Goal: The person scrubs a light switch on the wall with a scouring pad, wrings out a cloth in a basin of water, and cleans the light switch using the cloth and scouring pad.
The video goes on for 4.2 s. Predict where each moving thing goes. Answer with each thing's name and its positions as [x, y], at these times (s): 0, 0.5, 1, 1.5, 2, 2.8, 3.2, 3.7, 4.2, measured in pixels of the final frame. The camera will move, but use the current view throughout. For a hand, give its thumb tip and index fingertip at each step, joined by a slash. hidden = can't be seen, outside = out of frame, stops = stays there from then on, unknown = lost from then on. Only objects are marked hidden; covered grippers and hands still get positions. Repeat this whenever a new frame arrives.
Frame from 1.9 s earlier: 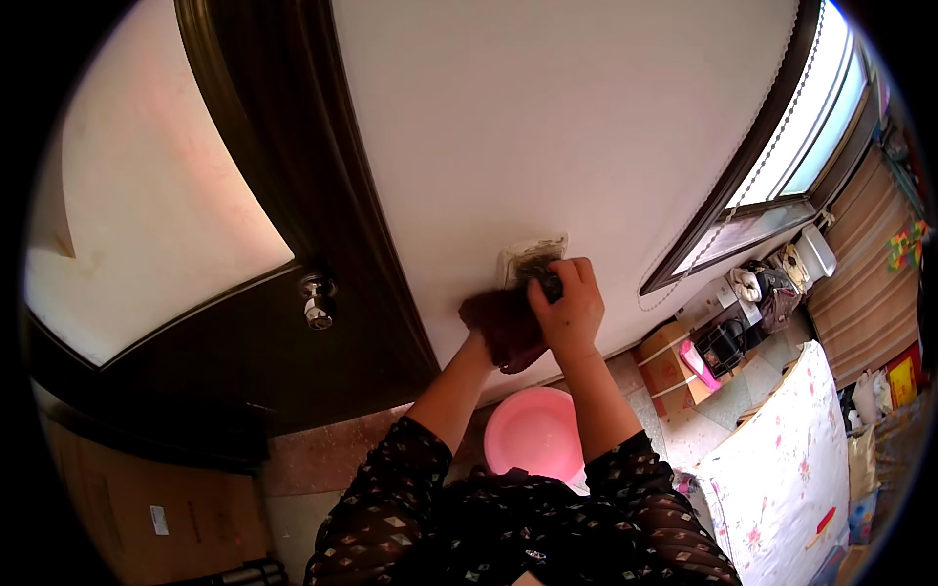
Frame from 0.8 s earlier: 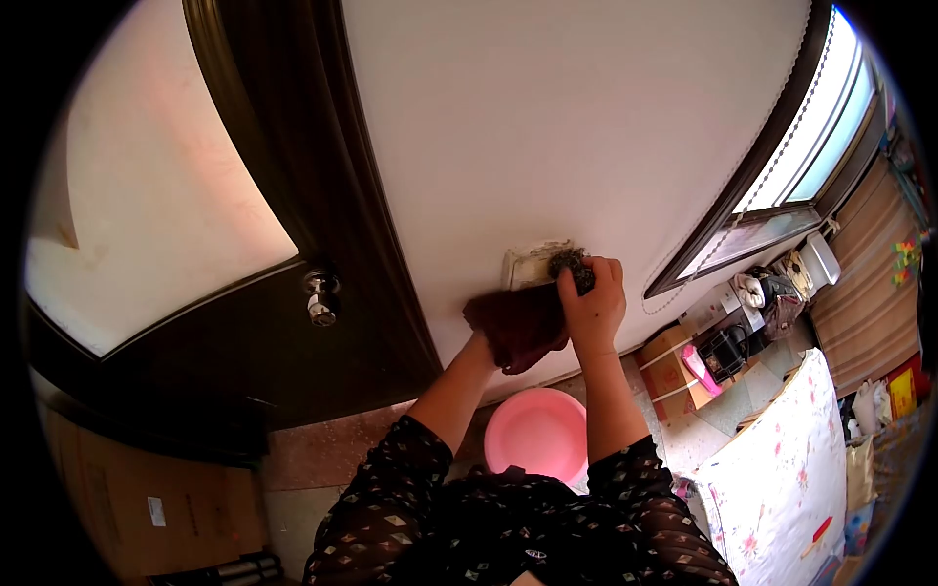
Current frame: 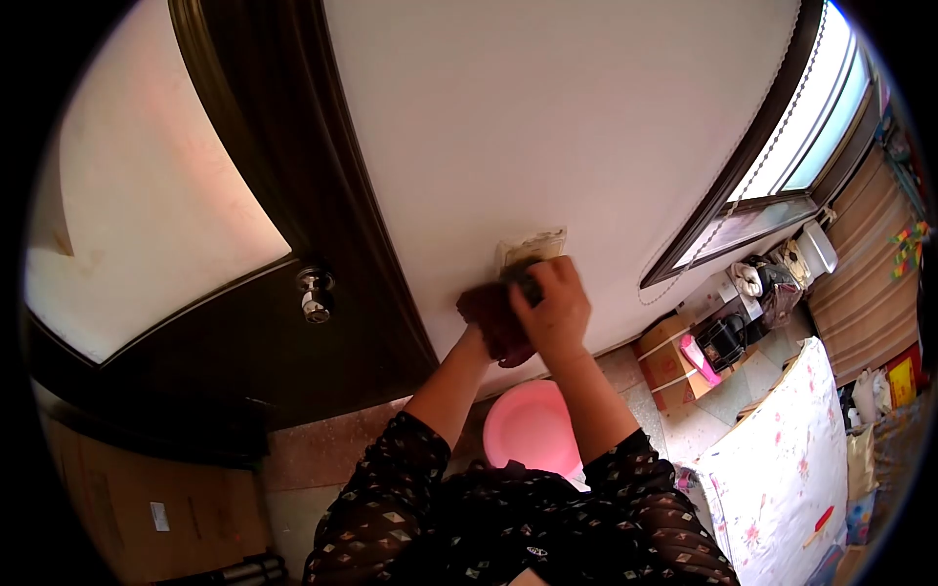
maroon cloth: [494, 318] [510, 317] [508, 321] [501, 323] [487, 324] [480, 322] [489, 321] [467, 314] [481, 334]
steel wool scouring pad: [522, 280] [557, 277] [553, 260] [563, 285] [552, 296] [525, 290] [542, 288] [564, 298] [538, 295]
left hand: [551, 315]/[548, 298] [550, 317]/[546, 301] [547, 321]/[543, 308] [540, 327]/[536, 315] [516, 332]/[515, 319] [515, 329]/[505, 323] [536, 330]/[524, 307] [508, 335]/[499, 320] [517, 366]/[513, 334]
right hand: [519, 285]/[532, 272] [549, 284]/[561, 269] [548, 264]/[559, 248] [560, 285]/[567, 270] [546, 299]/[557, 282] [521, 293]/[534, 279] [538, 286]/[553, 278] [558, 301]/[569, 287] [534, 300]/[547, 282]

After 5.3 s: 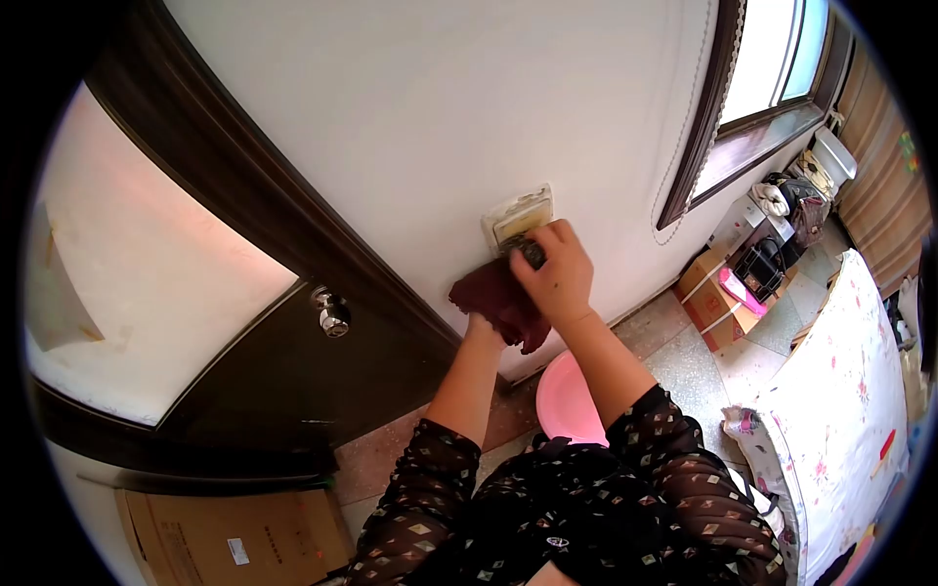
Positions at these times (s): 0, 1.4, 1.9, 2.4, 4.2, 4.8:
steel wool scouring pad: [525, 252] [530, 251] [550, 248] [555, 252] [547, 250] [553, 241]
left hand: [500, 263]/[530, 251] [498, 266]/[526, 255] [504, 260]/[533, 252] [535, 283]/[548, 268] [541, 270]/[556, 253] [539, 269]/[559, 253]
right hand: [523, 250]/[536, 238] [522, 251]/[536, 241] [543, 248]/[558, 240] [547, 250]/[559, 242] [549, 252]/[561, 234] [547, 243]/[560, 232]

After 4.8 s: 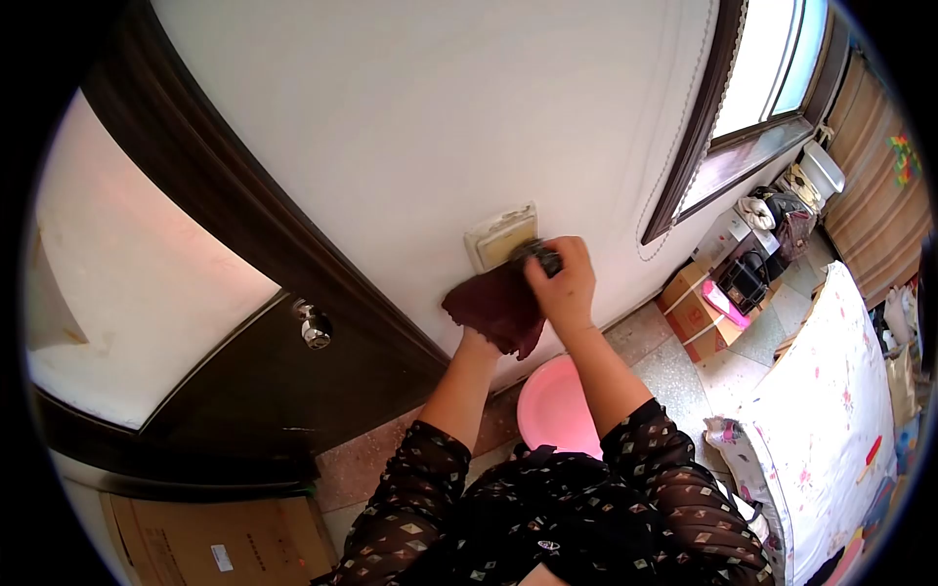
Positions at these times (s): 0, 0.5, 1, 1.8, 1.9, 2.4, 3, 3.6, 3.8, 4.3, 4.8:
steel wool scouring pad: [538, 258] [552, 247] [550, 249] [552, 243] [548, 230] [551, 258] [562, 287] [499, 261] [490, 258] [498, 256] [493, 265]
left hand: [522, 286]/[543, 269] [557, 293]/[558, 275] [549, 288]/[555, 270] [550, 287]/[547, 267] [553, 291]/[552, 270] [533, 288]/[542, 266] [548, 291]/[554, 271] [487, 262]/[511, 252] [486, 258]/[508, 247] [487, 264]/[510, 257] [490, 265]/[512, 256]
right hand: [532, 259]/[545, 248] [546, 245]/[557, 233] [548, 252]/[561, 239] [546, 246]/[559, 236] [548, 232]/[564, 222] [543, 260]/[557, 249] [553, 285]/[562, 268] [498, 267]/[502, 246] [490, 261]/[494, 239] [491, 261]/[498, 244] [491, 268]/[498, 251]

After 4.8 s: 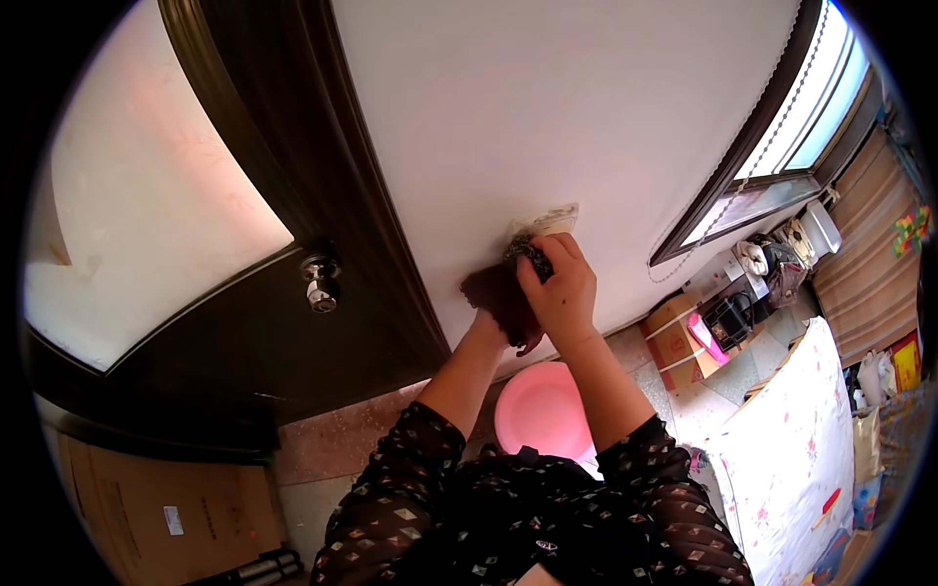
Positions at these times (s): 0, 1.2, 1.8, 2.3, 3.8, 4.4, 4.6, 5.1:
steel wool scouring pad: [529, 256] [534, 249] [551, 245] [542, 264] [527, 274] [529, 272] [533, 267] [537, 272]
left hand: [519, 257]/[543, 253] [522, 263]/[542, 253] [558, 295]/[558, 286] [549, 288]/[559, 280] [512, 267]/[535, 260] [511, 267]/[537, 263] [508, 263]/[534, 260] [519, 276]/[545, 272]
right hand: [528, 259]/[537, 244] [535, 249]/[542, 234] [553, 245]/[560, 230] [540, 265]/[548, 249] [525, 277]/[532, 262] [530, 272]/[538, 259] [531, 269]/[540, 255] [534, 274]/[542, 262]

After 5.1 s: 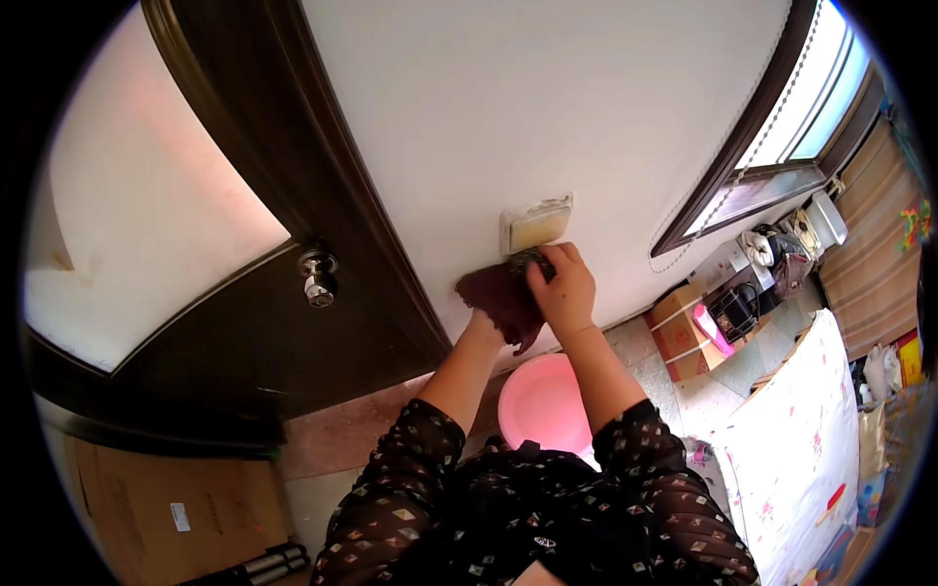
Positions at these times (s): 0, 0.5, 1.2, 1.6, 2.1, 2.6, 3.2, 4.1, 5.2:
maroon cloth: [501, 300] [511, 298] [504, 297] [523, 290] [524, 283] [512, 300] [507, 304] [535, 290] [525, 276]
steel wool scouring pad: [532, 264] [570, 270] [535, 277] [582, 293] [585, 283] [554, 261] [567, 270] [620, 304] [568, 226]
left hand: [515, 268]/[541, 263] [556, 284]/[564, 272] [512, 261]/[540, 256] [576, 276]/[577, 275] [563, 245]/[578, 237] [565, 286]/[561, 268] [546, 310]/[537, 308] [583, 300]/[566, 287] [534, 221]/[556, 208]
right hand: [529, 266]/[537, 253] [580, 258]/[582, 246] [541, 266]/[540, 257] [589, 279]/[582, 273] [593, 269]/[588, 260] [557, 265]/[557, 222] [567, 257]/[560, 224] [634, 287]/[616, 277] [575, 236]/[577, 209]

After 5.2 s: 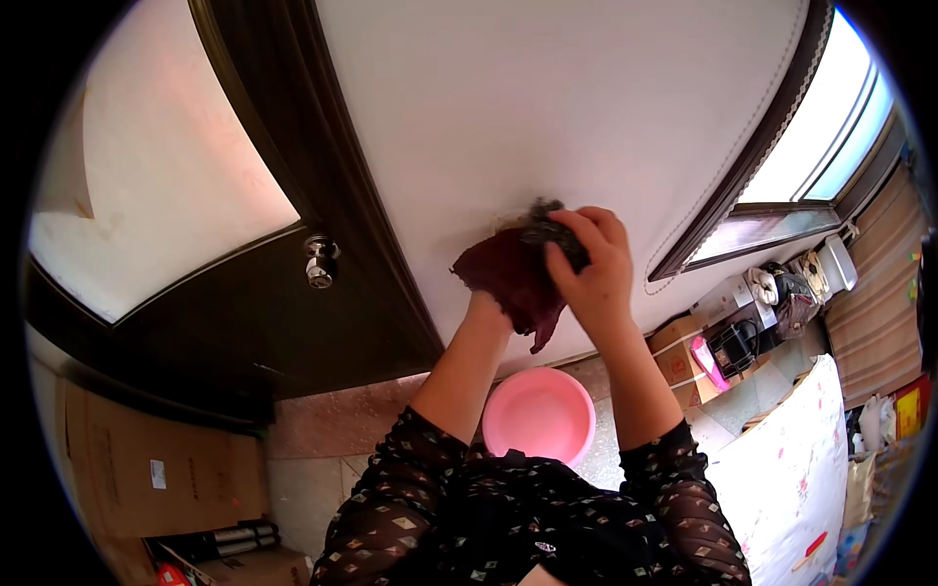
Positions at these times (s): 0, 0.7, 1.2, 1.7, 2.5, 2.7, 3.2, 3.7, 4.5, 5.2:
steel wool scouring pad: [553, 234] [529, 219] [550, 219] [523, 219] [527, 219] [575, 224] [592, 243] [554, 236] [527, 227] [527, 230]
left hand: [524, 228]/[548, 218] [538, 240]/[560, 240] [563, 271]/[570, 271] [564, 260]/[566, 258] [538, 253]/[556, 251] [543, 248]/[559, 246] [562, 272]/[561, 263] [533, 234]/[551, 230] [532, 245]/[553, 242] [517, 238]/[535, 228]
right hand: [559, 244]/[563, 218] [543, 239]/[533, 219] [560, 236]/[550, 215] [530, 236]/[521, 218] [546, 225]/[545, 210] [578, 232]/[582, 219] [607, 237]/[602, 217] [557, 250]/[554, 217] [557, 235]/[539, 217] [541, 235]/[520, 220]

